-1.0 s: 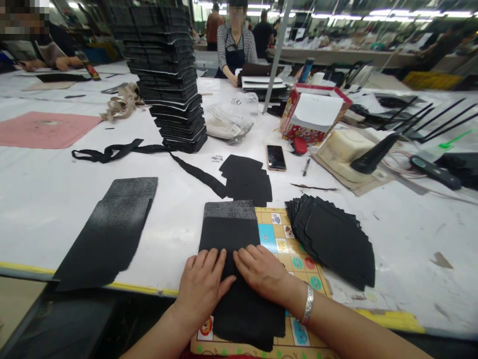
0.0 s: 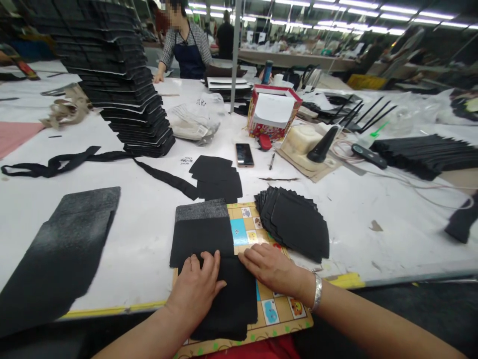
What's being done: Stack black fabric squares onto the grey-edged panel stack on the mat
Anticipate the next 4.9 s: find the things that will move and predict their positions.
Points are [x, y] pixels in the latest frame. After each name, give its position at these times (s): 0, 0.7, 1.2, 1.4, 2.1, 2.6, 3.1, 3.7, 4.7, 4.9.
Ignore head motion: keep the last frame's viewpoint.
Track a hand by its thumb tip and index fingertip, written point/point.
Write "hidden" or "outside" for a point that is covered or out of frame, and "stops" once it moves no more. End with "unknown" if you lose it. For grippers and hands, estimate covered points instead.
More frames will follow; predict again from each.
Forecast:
black fabric panel: [223, 297] [223, 296] [222, 289] [266, 252] [299, 225] stops
black fabric panel: [202, 239] [202, 239] [202, 239] [202, 239] [209, 242] [206, 248] [277, 193] [215, 287] [221, 288] [220, 287]
right hand: [247, 265]/[238, 258] [246, 272]/[236, 259] [254, 269]/[254, 264] [297, 237]/[297, 234] [225, 275]/[219, 255] [212, 251]/[213, 260] [298, 184]/[287, 188] [217, 268]/[217, 263] [216, 256]/[209, 249] [216, 256]/[210, 251]

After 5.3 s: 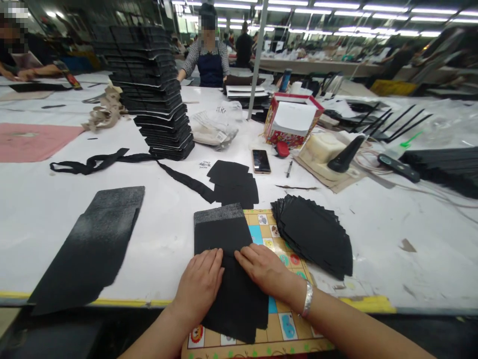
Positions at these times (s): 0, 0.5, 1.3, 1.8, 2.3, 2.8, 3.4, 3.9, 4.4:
black fabric panel: [233, 297] [236, 298] [234, 298] [247, 278] [314, 240] [319, 239] stops
black fabric panel: [222, 234] [222, 234] [222, 234] [222, 234] [222, 234] [225, 241] [221, 252] [338, 187] [228, 297]
left hand: [221, 268]/[225, 252] [233, 282]/[234, 254] [227, 282]/[225, 254] [210, 278]/[211, 258] unknown
right hand: [244, 263]/[236, 256] [262, 271]/[252, 261] [261, 277]/[252, 266] [282, 268]/[286, 266] [339, 228]/[341, 215] [231, 272]/[227, 260] [236, 245]/[235, 254] [354, 186]/[331, 188] [234, 267]/[234, 265]

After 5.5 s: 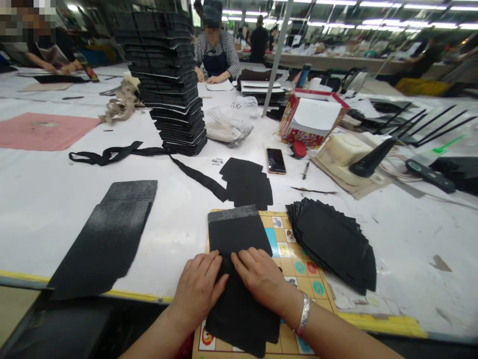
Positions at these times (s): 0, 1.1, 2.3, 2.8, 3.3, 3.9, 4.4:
black fabric panel: [240, 303] [243, 309] [236, 304] [275, 285] [340, 248] stops
black fabric panel: [238, 234] [238, 234] [238, 234] [238, 234] [243, 245] [236, 243] [352, 189]
left hand: [224, 272]/[223, 258] [236, 281]/[236, 256] [228, 279]/[219, 252] unknown
right hand: [240, 267]/[231, 256] [273, 280]/[261, 267] [278, 281]/[271, 272] [313, 274]/[314, 272] [361, 240]/[363, 226] [245, 246]/[248, 254] [372, 200]/[356, 202]

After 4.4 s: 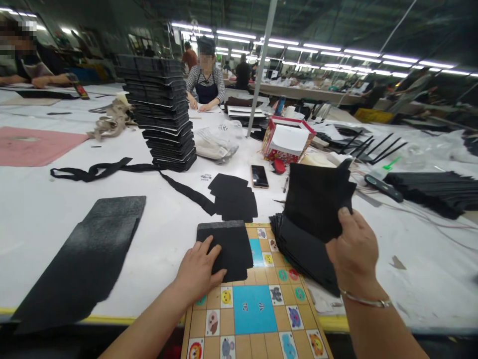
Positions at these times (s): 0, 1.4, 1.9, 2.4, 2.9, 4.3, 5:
black fabric panel: [317, 201] [228, 324] [228, 323] [235, 328] [236, 328] [311, 254] [315, 253]
left hand: [221, 267]/[221, 247] [211, 292]/[212, 278] [206, 287]/[205, 267] [224, 298]/[226, 275] [232, 313]/[237, 277] [201, 289]/[208, 280] [206, 278]/[212, 273]
right hand: [331, 210]/[321, 212] [232, 283]/[221, 273] [228, 283]/[221, 275] [265, 294]/[254, 284] [277, 301]/[265, 290] [339, 244]/[337, 240] [226, 256]/[227, 259]

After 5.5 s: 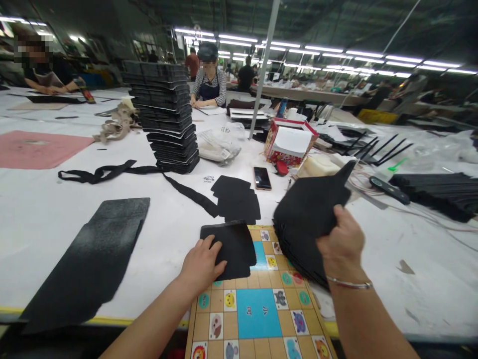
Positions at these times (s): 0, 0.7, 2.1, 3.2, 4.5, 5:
black fabric panel: [314, 211] [231, 322] [231, 324] [235, 329] [311, 262] [319, 254]
black fabric panel: [229, 250] [229, 250] [229, 250] [229, 250] [232, 255] [245, 296]
left hand: [222, 258]/[221, 245] [207, 302]/[212, 291] [196, 294]/[189, 275] [233, 316]/[236, 279] [217, 286]/[224, 272] [229, 314]/[231, 302]
right hand: [333, 202]/[314, 200] [230, 278]/[229, 273] [224, 287]/[217, 280] [263, 293]/[252, 282] [341, 252]/[338, 249] [296, 259]/[288, 250]

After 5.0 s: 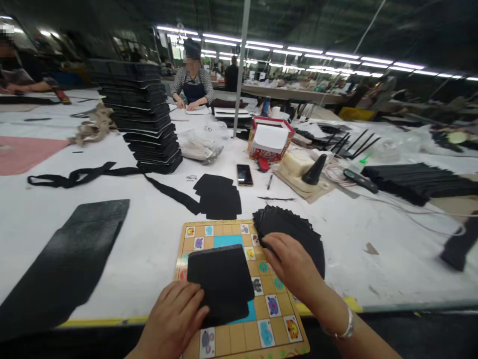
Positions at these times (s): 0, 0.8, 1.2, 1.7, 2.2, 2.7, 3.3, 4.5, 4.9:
black fabric panel: [220, 284] [218, 289] [215, 308] [213, 310] [212, 312] [216, 316] [216, 312] [217, 312] [229, 292]
left hand: [205, 303]/[208, 292] [200, 286]/[202, 274] [201, 284]/[202, 268] [203, 286]/[203, 268] [205, 284]/[205, 264] [207, 282]/[208, 264] [219, 299]/[217, 269] [227, 307]/[222, 271] unknown
right hand: [268, 247]/[263, 240] [208, 257]/[211, 247] [211, 268]/[215, 263] [216, 268]/[214, 266] [218, 276]/[211, 266] [220, 276]/[213, 269] [249, 292]/[238, 280] [244, 300]/[237, 283] [244, 294]/[246, 287]

